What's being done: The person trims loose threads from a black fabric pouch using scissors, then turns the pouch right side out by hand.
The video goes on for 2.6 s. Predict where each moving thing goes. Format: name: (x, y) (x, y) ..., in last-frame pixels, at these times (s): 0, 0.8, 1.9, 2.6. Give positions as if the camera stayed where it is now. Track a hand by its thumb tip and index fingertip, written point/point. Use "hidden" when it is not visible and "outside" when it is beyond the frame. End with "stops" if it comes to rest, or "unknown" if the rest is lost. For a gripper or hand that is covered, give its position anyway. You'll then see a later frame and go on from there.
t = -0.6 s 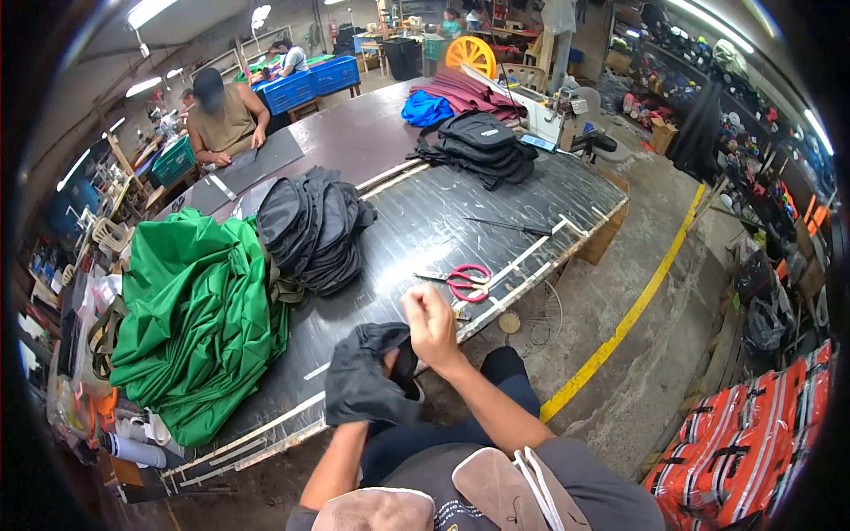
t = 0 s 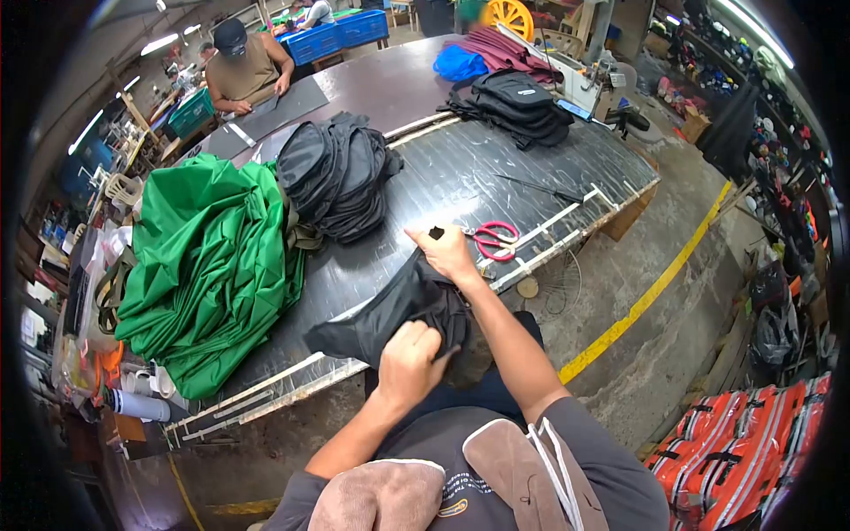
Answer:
black fabric pouch: (396, 313) (359, 274) (399, 314) (400, 366)
red-handled scissors: (486, 238) (495, 212) (488, 220) (488, 220)
left hand: (450, 348)/(430, 352) (353, 294)/(336, 297) (360, 342)/(324, 316) (367, 313)/(375, 325)
right hand: (409, 228)/(428, 250) (494, 218)/(508, 202) (429, 225)/(417, 250) (416, 313)/(405, 319)

